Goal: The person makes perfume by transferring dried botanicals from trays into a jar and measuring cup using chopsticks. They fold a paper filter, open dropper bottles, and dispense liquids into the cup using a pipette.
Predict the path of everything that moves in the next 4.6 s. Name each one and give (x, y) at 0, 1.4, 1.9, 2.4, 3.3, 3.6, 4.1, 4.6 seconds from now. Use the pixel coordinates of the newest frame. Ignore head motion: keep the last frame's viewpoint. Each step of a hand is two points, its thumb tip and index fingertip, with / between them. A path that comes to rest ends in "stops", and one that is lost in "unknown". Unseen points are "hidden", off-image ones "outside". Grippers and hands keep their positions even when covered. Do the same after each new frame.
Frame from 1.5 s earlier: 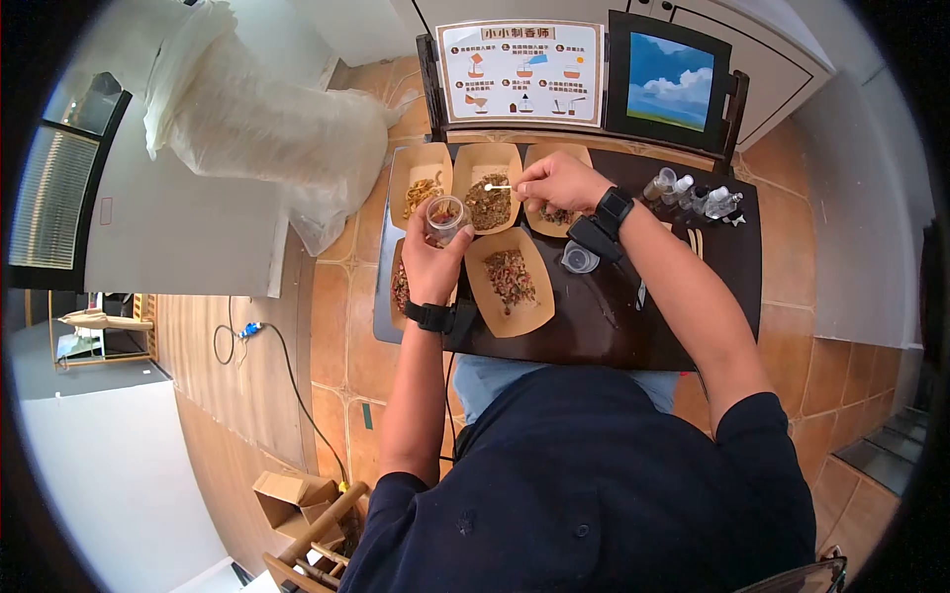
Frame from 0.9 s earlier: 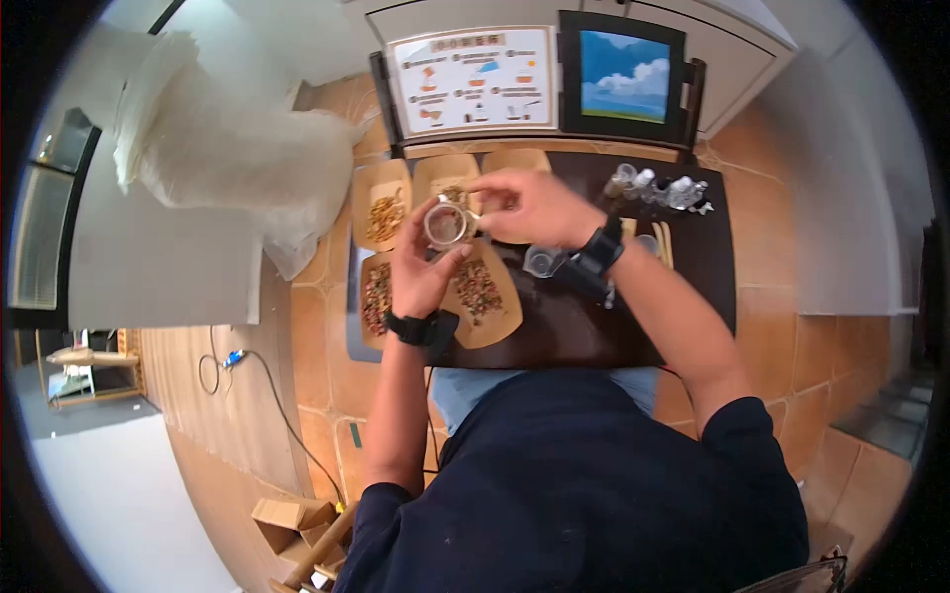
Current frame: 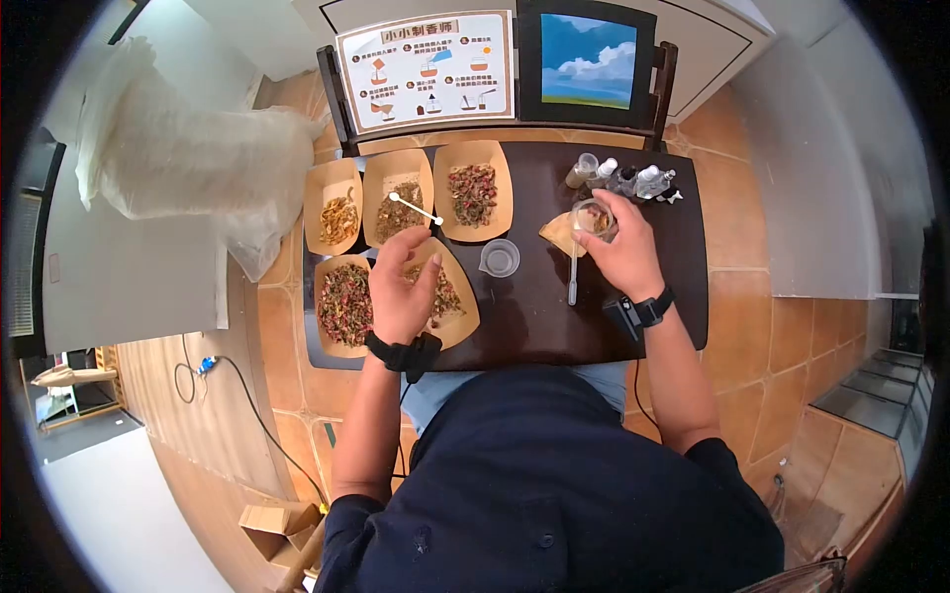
small clear jar of dried botanicals: (594, 221) (539, 198) stops
small clear spray bottle: (643, 179) (643, 179) (643, 179) (643, 179) (643, 182) (656, 185) (563, 278) (591, 290)
white spray cap with dip tube: (650, 172) (650, 172) (650, 172) (650, 172) (652, 176) (671, 182) (566, 261) (567, 280)
left hand: (434, 258)/(424, 233) (437, 351)/(441, 345) (416, 362)/(430, 346) (432, 323)/(434, 315) (424, 296)/(423, 290) (430, 290)/(429, 282) (561, 286)/(574, 243) (569, 289)/(568, 266)
right hand: (578, 235)/(596, 196) (530, 241)/(526, 218) (528, 271)/(516, 244) (678, 215)/(684, 198) (654, 183)/(655, 169) (672, 188)/(677, 176) (567, 274)/(577, 255) (613, 254)/(577, 281)

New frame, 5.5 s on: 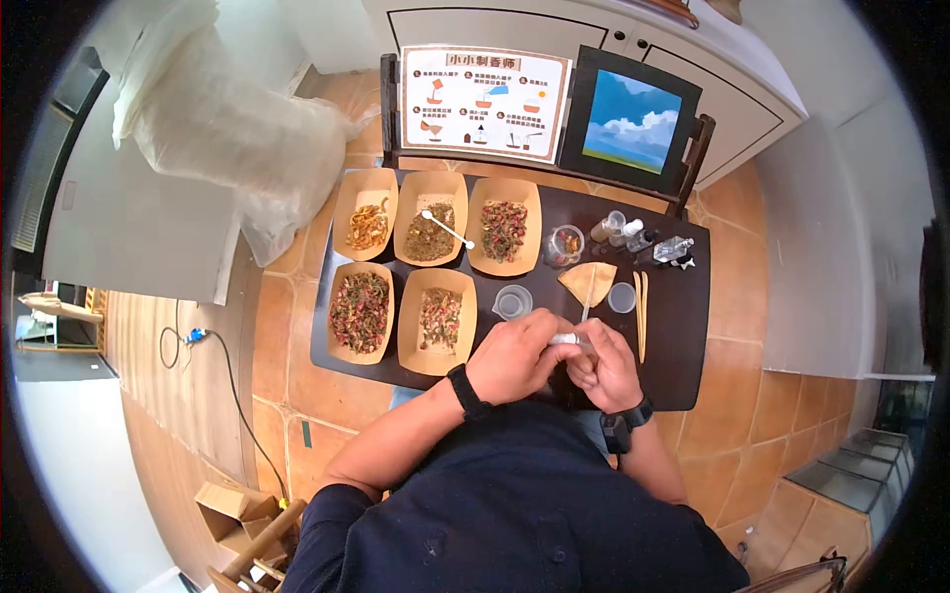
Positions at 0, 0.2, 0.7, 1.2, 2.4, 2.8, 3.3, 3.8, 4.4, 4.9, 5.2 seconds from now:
small clear spray bottle: (588, 347) (588, 339) (580, 328) (588, 319) (588, 242) stops
white spray cap with dip tube: (564, 339) (557, 332) (543, 323) (508, 300) (471, 301) (470, 303) (463, 304) (450, 303) (418, 308) (429, 309) (436, 311)
left hand: (571, 351)/(568, 334) (570, 346)/(562, 329) (560, 335)/(550, 318) (522, 295)/(522, 297) (486, 303)/(472, 280) (485, 310)/(474, 291) (480, 307)/(466, 280) (464, 309)/(452, 284) (431, 309)/(420, 297) (441, 312)/(432, 301) (446, 313)/(439, 303)
right hand: (601, 320)/(574, 336) (590, 335)/(579, 329) (602, 316)/(583, 301) (593, 332)/(597, 306) (579, 252)/(595, 235) stops

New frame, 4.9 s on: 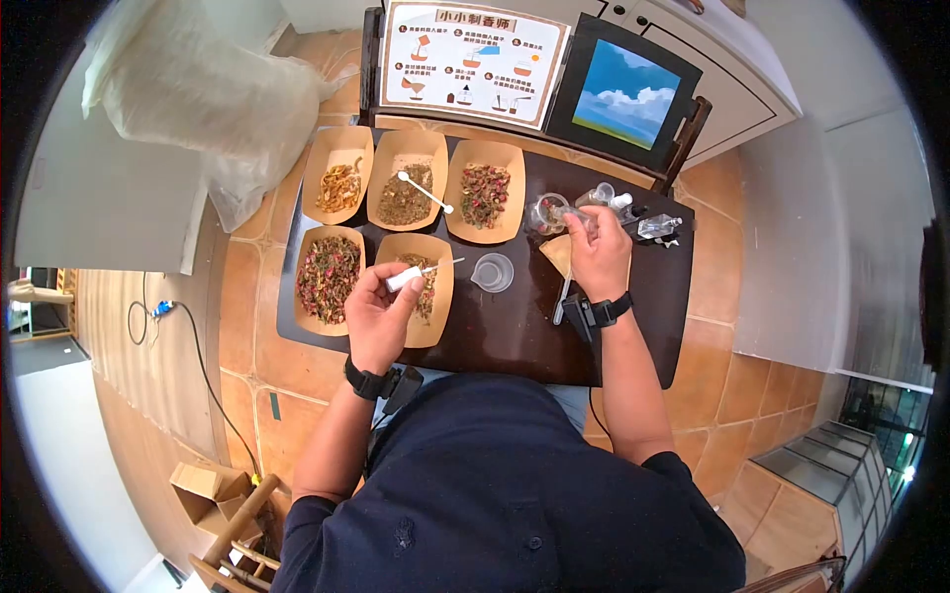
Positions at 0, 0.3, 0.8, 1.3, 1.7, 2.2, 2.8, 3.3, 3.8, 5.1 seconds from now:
small clear spray bottle: (574, 218) (574, 216) (574, 213) (575, 217) (588, 228) (563, 264) (529, 289) (528, 296) (531, 299) (538, 280)
white spray cap with dip tube: (404, 277) (411, 279) (416, 280) (419, 281) (423, 270) (449, 267) (479, 291) (482, 294) (487, 300) (500, 273)
left hand: (417, 281)/(407, 269) (423, 282)/(415, 271) (429, 284)/(419, 271) (431, 285)/(422, 272) (434, 274)/(430, 263) (461, 273)/(458, 259) (492, 296)/(489, 282) (496, 309)/(491, 285) (499, 317)/(495, 292) (512, 285)/(511, 267)
right hand: (566, 218)/(583, 214) (564, 215)/(584, 210) (565, 214)/(584, 209) (566, 219)/(585, 211) (585, 238)/(592, 218) (571, 276)/(574, 251) (529, 305)/(526, 280) (537, 307)/(537, 260) (541, 309)/(535, 269) (551, 280)/(545, 253)

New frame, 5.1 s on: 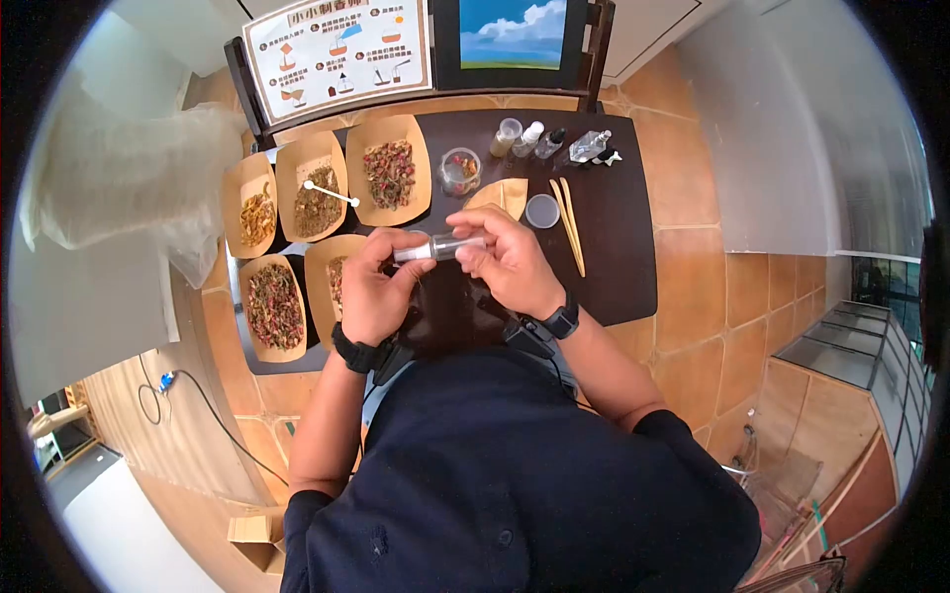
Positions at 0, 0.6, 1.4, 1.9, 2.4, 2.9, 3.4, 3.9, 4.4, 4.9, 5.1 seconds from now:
small clear jar of dried botanicals: (460, 172) (460, 172) (460, 172) (460, 172) (460, 172) (460, 172) (460, 172) (459, 171) (456, 212) (475, 216) (473, 219)
small clear spray bottle: (460, 245) (463, 254) (614, 149) (587, 130) (565, 140) stops
white spray cap with dip tube: (413, 252) (419, 255) (643, 151) (605, 122) (579, 130) stops
left hand: (429, 261)/(421, 242) (430, 264)/(427, 246) (421, 273)/(416, 233) (422, 273)/(413, 231) (422, 273)/(413, 232) (423, 273)/(413, 235) (424, 272)/(412, 235) (423, 274)/(408, 232) (425, 274)/(409, 232) (402, 255)/(395, 235) (395, 252)/(394, 244)
right hand: (460, 244)/(451, 217) (457, 264)/(457, 242) (606, 153)/(654, 124) (590, 134)/(605, 95) (583, 134)/(577, 115) (575, 139)/(572, 113) (548, 165)/(543, 137) (457, 192)/(462, 141) (456, 233)/(458, 186) (468, 237)/(475, 196) (466, 241)/(474, 202)

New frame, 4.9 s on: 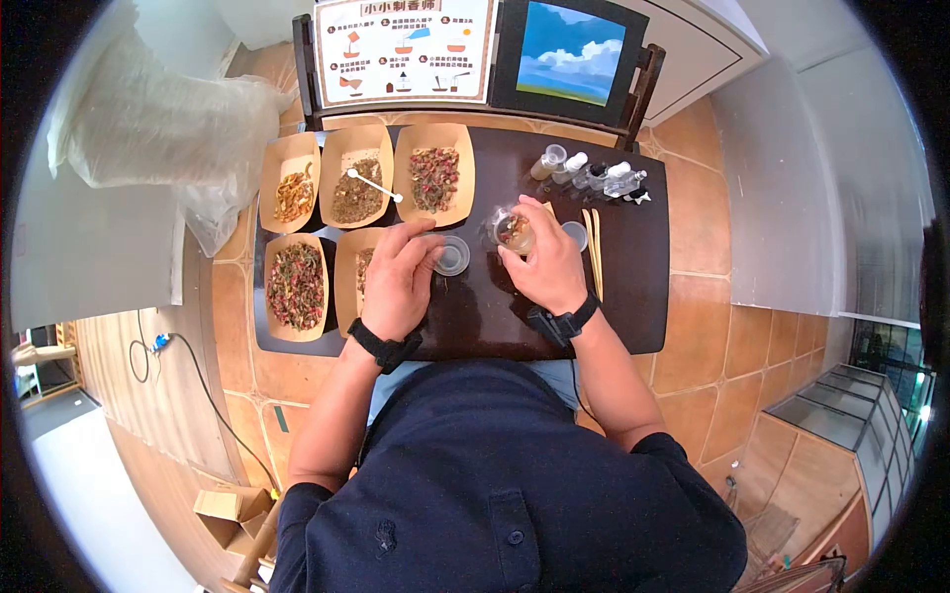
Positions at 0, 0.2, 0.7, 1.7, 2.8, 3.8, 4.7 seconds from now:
small clear jar of dried botanicals: (511, 231) (508, 234) (512, 247) (495, 274) (490, 268) stops
clear plastic measuring cup: (450, 256) (450, 256) (450, 256) (450, 256) (515, 257) (507, 204) (508, 204)
left hand: (441, 255)/(438, 235) (436, 252)/(436, 243) (448, 270)/(434, 243) (448, 280)/(448, 232) (449, 278)/(448, 234) (414, 256)/(412, 269) (370, 262)/(371, 253)
right hand: (504, 249)/(517, 212) (502, 253)/(515, 217) (503, 274)/(516, 234) (491, 297)/(502, 251) (517, 276)/(526, 231) (503, 226)/(517, 179) (582, 243)/(592, 224)

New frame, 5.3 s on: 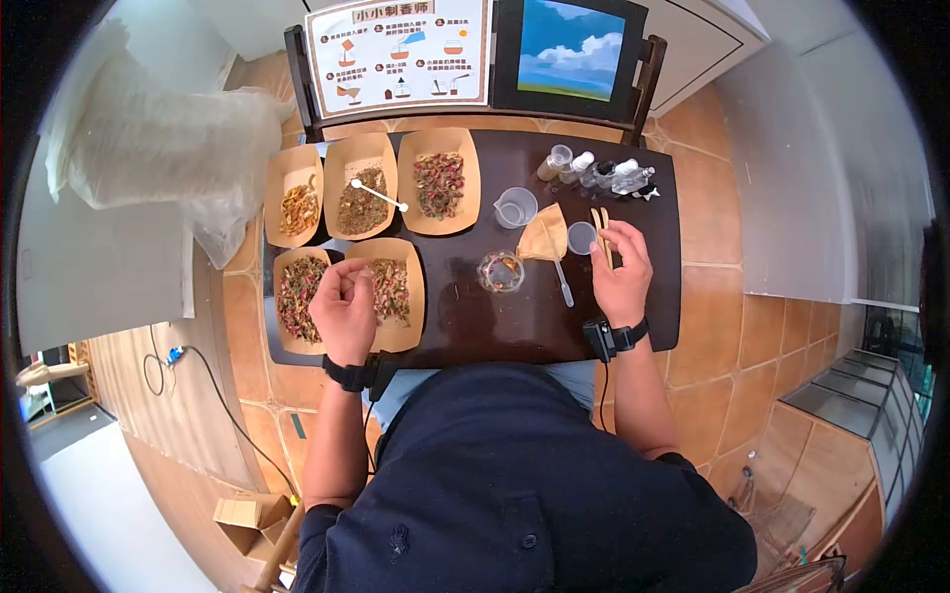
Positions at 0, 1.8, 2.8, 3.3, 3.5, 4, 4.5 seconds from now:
left hand: (365, 272)/(362, 265) (368, 276)/(366, 270) (338, 276)/(337, 268) (359, 273)/(357, 265) (358, 273)/(356, 266) (352, 278)/(352, 269) (351, 280)/(350, 271)

